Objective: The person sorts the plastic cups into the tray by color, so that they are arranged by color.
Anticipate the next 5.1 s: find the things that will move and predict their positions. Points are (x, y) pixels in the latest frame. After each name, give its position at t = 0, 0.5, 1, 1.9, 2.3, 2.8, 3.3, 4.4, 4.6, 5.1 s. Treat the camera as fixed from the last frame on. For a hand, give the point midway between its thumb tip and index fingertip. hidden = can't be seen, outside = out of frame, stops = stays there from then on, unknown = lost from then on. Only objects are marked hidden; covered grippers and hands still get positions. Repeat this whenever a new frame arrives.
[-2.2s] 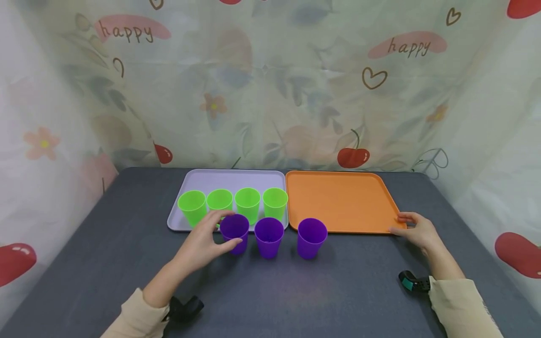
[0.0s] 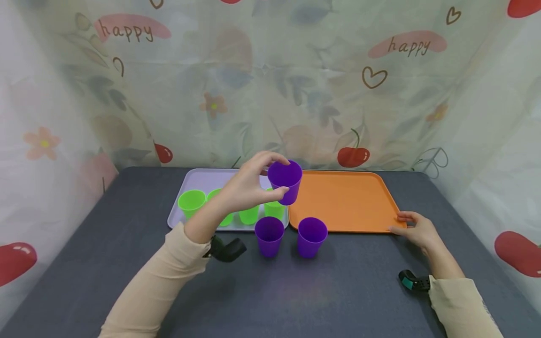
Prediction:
purple plastic cup: (286, 181) (305, 185) (310, 189) (308, 201) stops
left hand: (286, 178) (306, 181) (312, 183) (309, 196) (307, 200) (309, 198) (303, 190) (274, 221) (272, 223) (269, 226)

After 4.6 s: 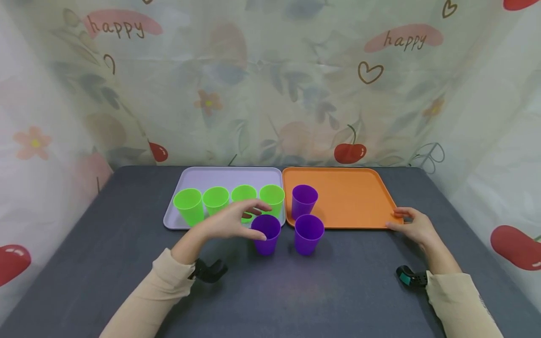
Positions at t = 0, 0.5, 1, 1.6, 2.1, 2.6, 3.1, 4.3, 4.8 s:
purple plastic cup: (266, 235) (266, 235) (266, 234) (265, 230) (264, 226) (268, 217) (278, 202) (319, 185) (333, 186)
left hand: (269, 221) (266, 224) (266, 225) (265, 221) (265, 217) (268, 209) (278, 195) (318, 176) (331, 178)

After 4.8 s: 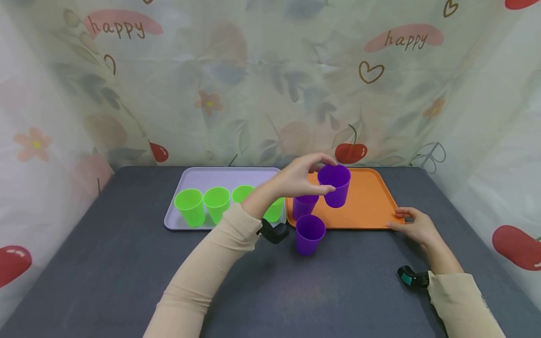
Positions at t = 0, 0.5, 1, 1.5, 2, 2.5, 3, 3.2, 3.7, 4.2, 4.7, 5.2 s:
purple plastic cup: (334, 186) (335, 191) (332, 198) (332, 203) stops
left hand: (332, 178) (333, 184) (331, 191) (332, 196) (331, 196) (332, 195) (329, 189) (320, 187) (307, 203) (309, 224) stops

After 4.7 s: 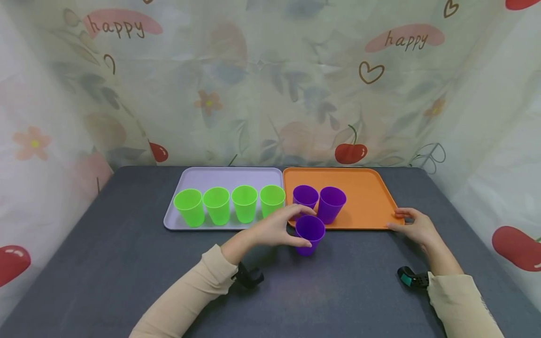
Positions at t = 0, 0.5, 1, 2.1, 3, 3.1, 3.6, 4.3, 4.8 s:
purple plastic cup: (309, 236) (309, 234) (309, 230) (322, 222) (346, 214) (351, 214) (360, 207) stops
left hand: (311, 227) (311, 226) (311, 222) (324, 215) (346, 210) (350, 209) (361, 203) stops

